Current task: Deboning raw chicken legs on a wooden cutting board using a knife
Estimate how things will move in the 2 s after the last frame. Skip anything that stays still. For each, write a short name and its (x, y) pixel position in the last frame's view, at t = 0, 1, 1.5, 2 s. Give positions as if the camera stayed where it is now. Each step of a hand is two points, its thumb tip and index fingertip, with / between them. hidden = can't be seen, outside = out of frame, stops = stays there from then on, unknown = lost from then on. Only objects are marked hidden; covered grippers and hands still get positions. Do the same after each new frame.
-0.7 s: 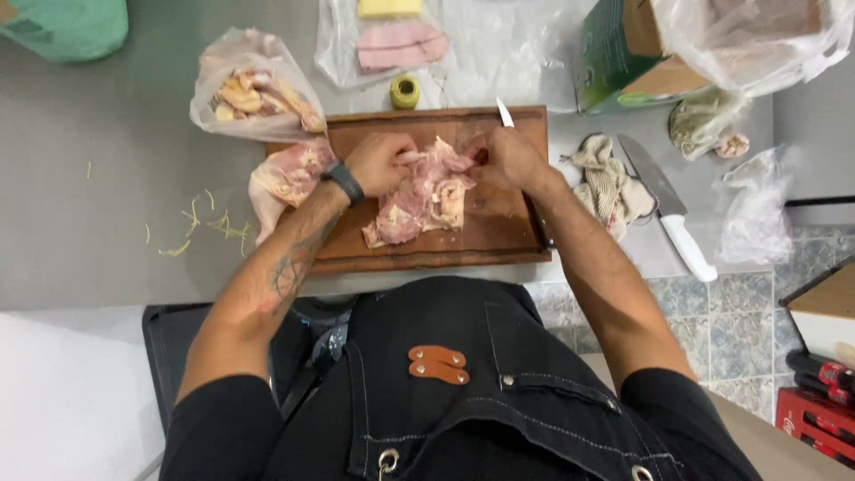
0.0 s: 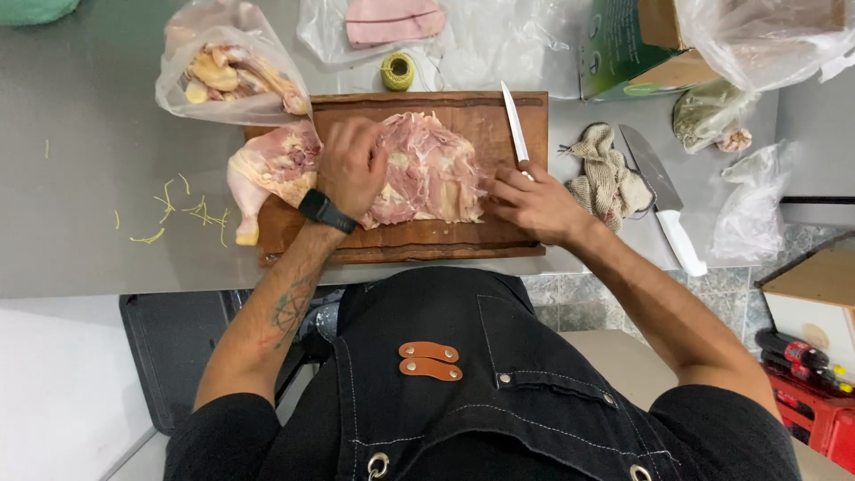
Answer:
left hand: (383, 151)/(386, 131) (384, 227)/(374, 226) (354, 213)/(342, 193) (375, 170)/(365, 153)
right hand: (494, 208)/(491, 204) (425, 205)/(419, 197) (398, 235)/(390, 228) (409, 243)/(389, 228)

